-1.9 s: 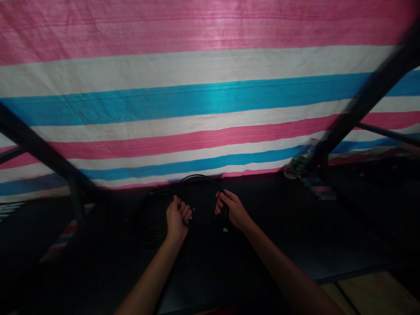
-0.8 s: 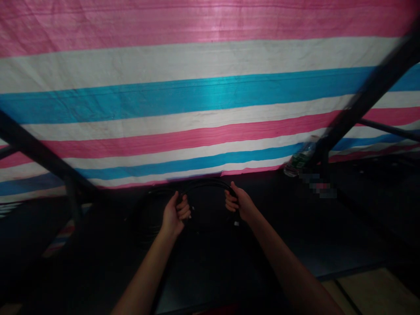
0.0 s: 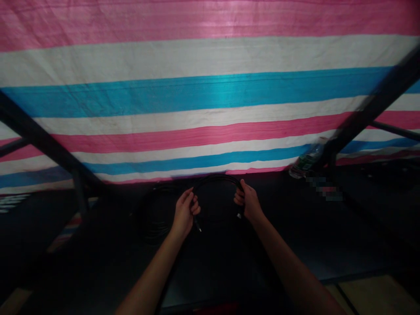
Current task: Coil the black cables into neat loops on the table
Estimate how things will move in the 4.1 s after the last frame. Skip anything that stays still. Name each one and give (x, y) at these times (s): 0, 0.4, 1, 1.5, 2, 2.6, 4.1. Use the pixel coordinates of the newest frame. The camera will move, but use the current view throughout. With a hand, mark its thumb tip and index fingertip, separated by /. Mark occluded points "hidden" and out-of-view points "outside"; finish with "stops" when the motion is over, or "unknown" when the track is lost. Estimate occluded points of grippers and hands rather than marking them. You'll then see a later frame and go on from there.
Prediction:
black cable with silver plug: (218, 201) (216, 201) (182, 201) (163, 206) (166, 212) (198, 220) hidden
bundle of coiled black cables: (159, 214) (159, 214) (159, 214) (159, 214) (162, 218) (196, 223) (234, 206)
left hand: (196, 192)/(194, 190) (193, 191)/(197, 190) (160, 190)/(161, 187) (145, 192)/(150, 188) (155, 199)/(146, 187) (182, 207)/(180, 205) (218, 194)/(218, 190)
right hand: (240, 180)/(237, 187) (235, 185)/(229, 185) (209, 195)/(205, 196) (177, 205)/(181, 189) (178, 201)/(185, 185) (210, 195)/(207, 190) (242, 192)/(241, 188)

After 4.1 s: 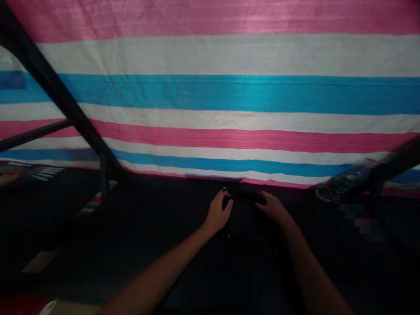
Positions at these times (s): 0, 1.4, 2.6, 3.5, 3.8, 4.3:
bundle of coiled black cables: (249, 219) (259, 213) (259, 212) (260, 214) (260, 215) (256, 211)
left hand: (232, 200)/(232, 197) (216, 200)/(217, 197) (212, 196)/(212, 193) (216, 198)/(216, 197) (233, 216)/(236, 210) (230, 212)/(230, 213)
right hand: (257, 203)/(257, 199) (264, 193)/(262, 188) (249, 197)/(246, 189) (269, 189)/(265, 183) (269, 190)/(265, 182) (259, 197)/(257, 189)

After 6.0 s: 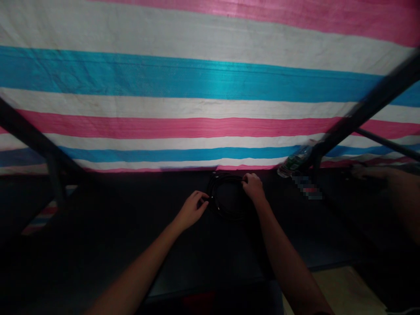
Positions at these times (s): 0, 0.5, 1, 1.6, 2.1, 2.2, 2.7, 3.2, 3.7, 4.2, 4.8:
black cable with silver plug: hidden (234, 192) (232, 196) (235, 192) (231, 199) (228, 203) (229, 209) (209, 225) (213, 235) (208, 241) (208, 247)
left hand: (207, 202)/(210, 199) (208, 200)/(209, 199) (208, 201)/(210, 200) (208, 200)/(209, 200) (202, 193)/(208, 198) (202, 193)/(208, 200) (206, 196)/(209, 202) (200, 192)/(201, 204) unknown
right hand: (244, 182)/(243, 180) (248, 173)/(246, 170) (242, 178)/(241, 180) (247, 174)/(246, 172) (236, 178)/(235, 179) (231, 183)/(230, 180) (233, 184)/(229, 181) (210, 197)/(205, 191) (209, 200)/(205, 199) (205, 202)/(203, 202) (201, 213)/(199, 215)

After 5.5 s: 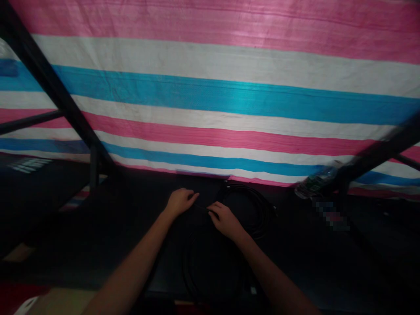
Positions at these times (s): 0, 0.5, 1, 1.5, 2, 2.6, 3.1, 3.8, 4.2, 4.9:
left hand: (198, 194)/(192, 200) (200, 196)/(195, 201) (199, 195)/(194, 200) (197, 193)/(192, 198) (201, 198)/(197, 201) (201, 197)/(197, 202) (201, 196)/(197, 202) (196, 192)/(192, 199) (182, 183)/(179, 187) (191, 190)/(181, 202)
right hand: (211, 213)/(205, 210) (211, 213)/(210, 211) (213, 208)/(212, 207) (213, 206)/(215, 213) (217, 213)/(224, 227) (221, 210)/(218, 211) (213, 211)/(213, 200) (211, 208)/(207, 207) (209, 219)/(212, 227) (210, 214)/(205, 213)

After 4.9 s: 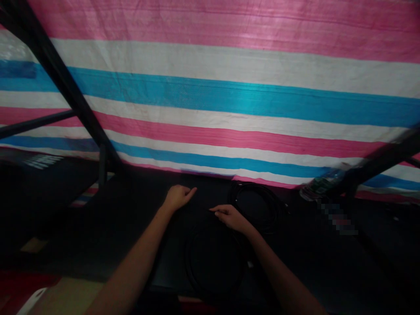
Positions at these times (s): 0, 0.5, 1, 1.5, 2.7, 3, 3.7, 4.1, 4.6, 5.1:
left hand: (196, 189)/(185, 200) (197, 190)/(184, 199) (201, 195)/(191, 203) (215, 205)/(208, 212) (214, 206)/(205, 213) (198, 193)/(186, 201) (213, 205)/(201, 212) (196, 191)/(183, 198) (213, 205)/(204, 212) (190, 186)/(180, 196)
right hand: (214, 213)/(209, 212) (215, 209)/(214, 209) (214, 214)/(212, 214) (212, 215)/(216, 216) (213, 212)/(214, 213) (216, 217)/(213, 216) (210, 218)/(212, 218) (213, 220)/(209, 221) (212, 214)/(213, 214) (213, 217)/(206, 213)

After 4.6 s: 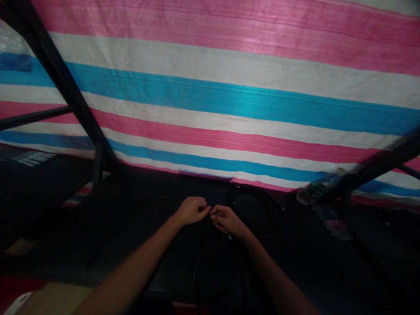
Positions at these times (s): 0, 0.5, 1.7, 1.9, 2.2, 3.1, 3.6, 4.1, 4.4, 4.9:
black cable with silver plug: (214, 262) (212, 257) (214, 250) (214, 249) (214, 252) (211, 249) (212, 249) (209, 248) stops
left hand: (210, 208)/(202, 214) (188, 187)/(177, 198) (206, 201)/(198, 209) (213, 208)/(207, 213) (207, 204)/(194, 210) (210, 206)/(197, 214) (191, 188)/(177, 196) (214, 211)/(203, 218) (200, 196)/(187, 204) (202, 198)/(192, 207)
right hand: (210, 216)/(210, 217) (210, 219)/(203, 215) (212, 215)/(208, 210) (212, 213)/(212, 211) (210, 220)/(208, 218) (208, 220)/(207, 218) (211, 225)/(205, 229) (210, 222)/(207, 222) (208, 221)/(204, 221) (209, 222)/(206, 217)

